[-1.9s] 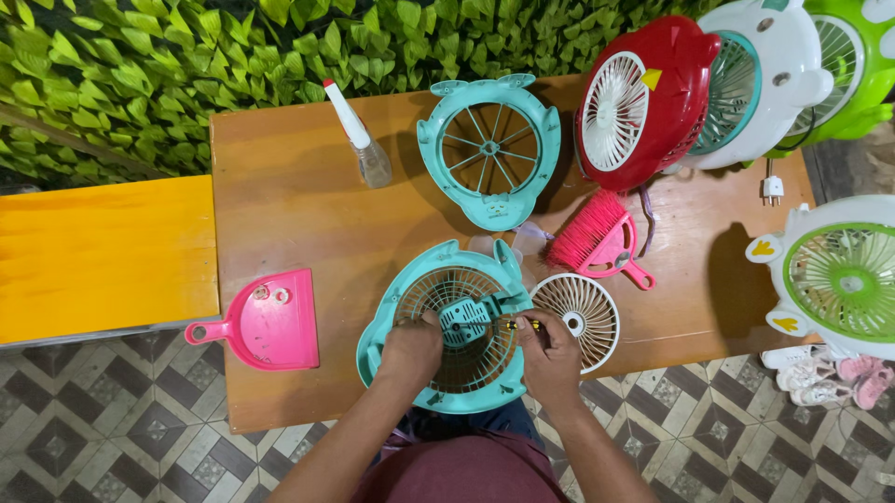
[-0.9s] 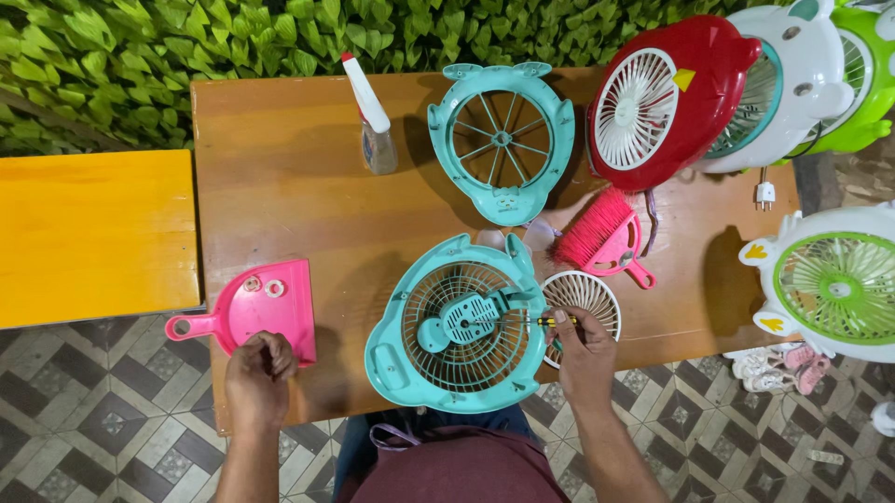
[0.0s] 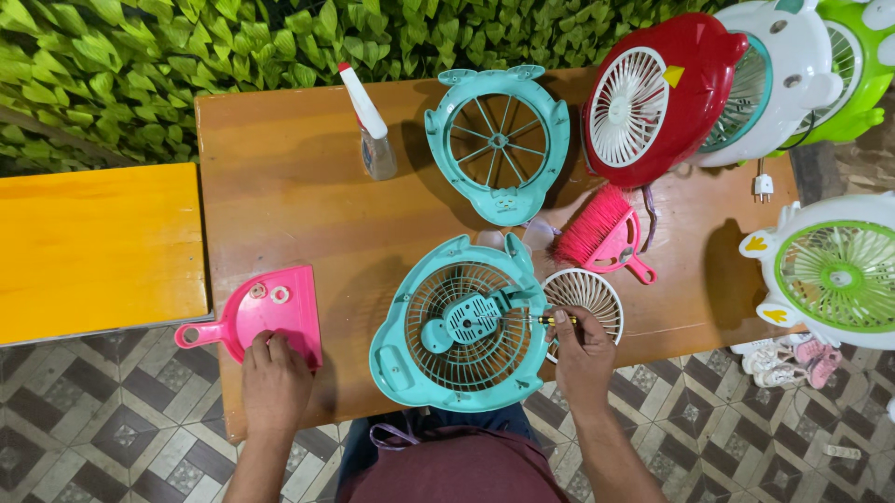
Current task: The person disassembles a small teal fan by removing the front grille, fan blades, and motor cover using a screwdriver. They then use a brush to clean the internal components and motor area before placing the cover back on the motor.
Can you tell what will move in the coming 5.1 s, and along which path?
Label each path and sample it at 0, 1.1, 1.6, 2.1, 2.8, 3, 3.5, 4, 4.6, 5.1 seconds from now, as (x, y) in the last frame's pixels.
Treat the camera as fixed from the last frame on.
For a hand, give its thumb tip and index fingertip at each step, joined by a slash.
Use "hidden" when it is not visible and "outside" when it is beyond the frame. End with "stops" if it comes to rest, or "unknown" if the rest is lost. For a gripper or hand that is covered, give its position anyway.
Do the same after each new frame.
small teal slotted motor cover: (464, 323) (480, 315) (485, 315) (471, 315) (396, 337) (314, 337) (276, 322) (280, 324) (277, 330) (284, 327)
yellow and black screwdriver: (547, 320) (575, 332) (580, 332) (576, 334) (600, 343) (562, 360) (509, 369) (506, 368) (577, 348) (606, 295)
left hand: (289, 351)/(281, 338) (489, 340)/(471, 288) (492, 338)/(478, 287) (479, 342)/(461, 286) (400, 370)/(362, 312) (324, 368)/(280, 316) (286, 341)/(243, 305) (294, 342)/(244, 306) (291, 356)/(229, 315) (414, 355)/(386, 333)
right hand: (559, 315)/(552, 311) (547, 330)/(548, 331) (545, 333)/(546, 340) (544, 332)/(546, 330) (577, 329)/(588, 319) (541, 345)/(554, 328) (498, 360)/(508, 341) (494, 359)/(504, 340) (574, 342)/(572, 331) (595, 295)/(590, 300)

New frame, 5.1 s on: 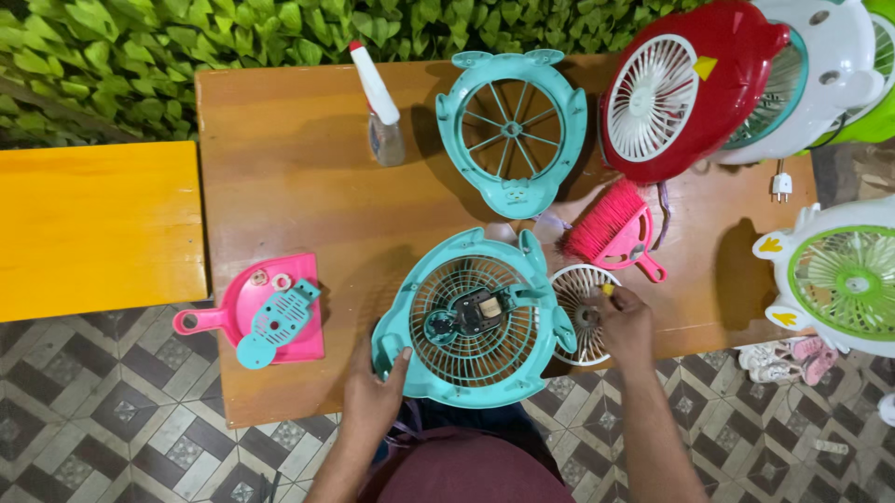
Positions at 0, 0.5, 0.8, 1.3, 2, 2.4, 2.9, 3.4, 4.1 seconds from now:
teal fan rear housing with grille and motor: (468, 321) (458, 321) (455, 322) (447, 323) (451, 324) (454, 317) (447, 316) stops
yellow and black screwdriver: (608, 291) (541, 270) stops
pink hand brush: (614, 232) (614, 232) (614, 232) (591, 232) (643, 249) (649, 263) (467, 298) (429, 314) (432, 341)
left hand: (406, 349)/(377, 324) (391, 331)/(384, 333) (406, 335)/(357, 313) (439, 346)/(416, 316) (434, 350)/(423, 311) (391, 365)/(339, 356) (398, 340)/(394, 339) (397, 333)/(393, 333) (385, 342)/(392, 334)
right hand: (596, 288)/(591, 292) (552, 274)/(548, 262) (612, 252)/(633, 239) (619, 263)/(630, 255) (708, 246)/(704, 241) (750, 245)/(728, 251) (507, 311)/(503, 292) (457, 307)/(454, 295) (423, 323)/(445, 331)

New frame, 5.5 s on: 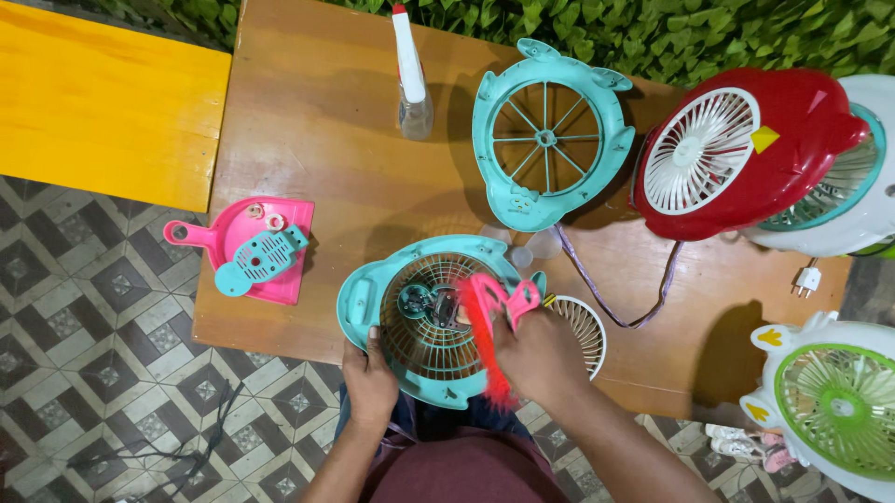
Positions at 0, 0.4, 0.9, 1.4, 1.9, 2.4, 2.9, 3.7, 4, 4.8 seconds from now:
pink hand brush: (491, 324) (475, 355) (441, 296) (434, 288) (438, 290) (401, 333) (410, 333) (426, 299) (430, 284) (419, 345)
left hand: (372, 328)/(376, 318) (371, 331)/(375, 319) (388, 338)/(382, 330) (400, 346)/(387, 333) (402, 354)/(393, 340) (410, 364)/(407, 347) (416, 359)/(409, 347) (408, 362)/(405, 343) (413, 360)/(409, 341) (418, 359)/(424, 352)
right hand: (493, 319)/(507, 334) (481, 345)/(497, 362) (470, 321)/(466, 306) (463, 312)/(465, 306) (468, 324)/(473, 314) (426, 361)/(444, 357) (422, 362)/(440, 354) (458, 321)/(456, 311) (468, 318)/(466, 306) (443, 371)/(446, 362)

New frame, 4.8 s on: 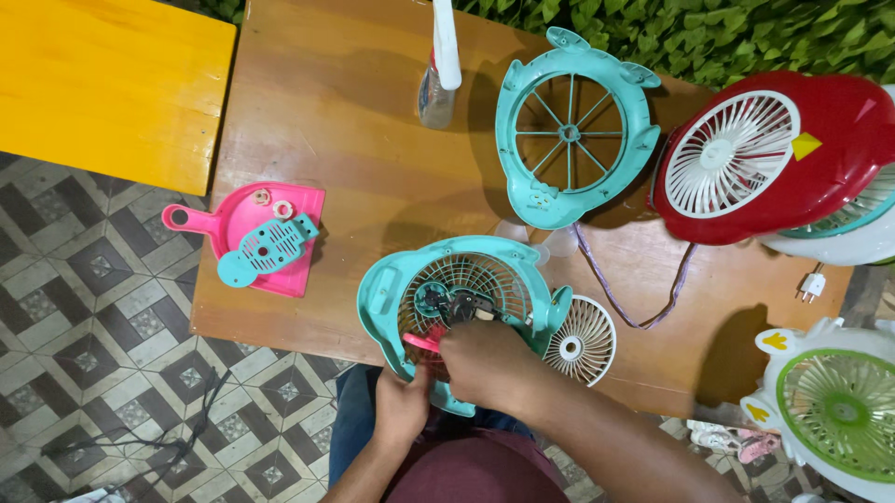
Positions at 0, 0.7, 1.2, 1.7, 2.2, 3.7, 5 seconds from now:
pink hand brush: (428, 342) (433, 341) (451, 270) (390, 331) (400, 353) (522, 277) (493, 334)
left hand: (423, 357)/(427, 349) (411, 356)/(414, 349) (409, 355)/(411, 351) (411, 359)/(408, 338) (397, 375)/(417, 354) (401, 338)/(406, 347) (376, 332)/(389, 336)
right hand: (453, 371)/(456, 361) (467, 369)/(467, 360) (467, 298)/(471, 291) (413, 361)/(417, 353) (419, 374)/(428, 370) (535, 305)/(546, 306) (504, 337)/(522, 357)

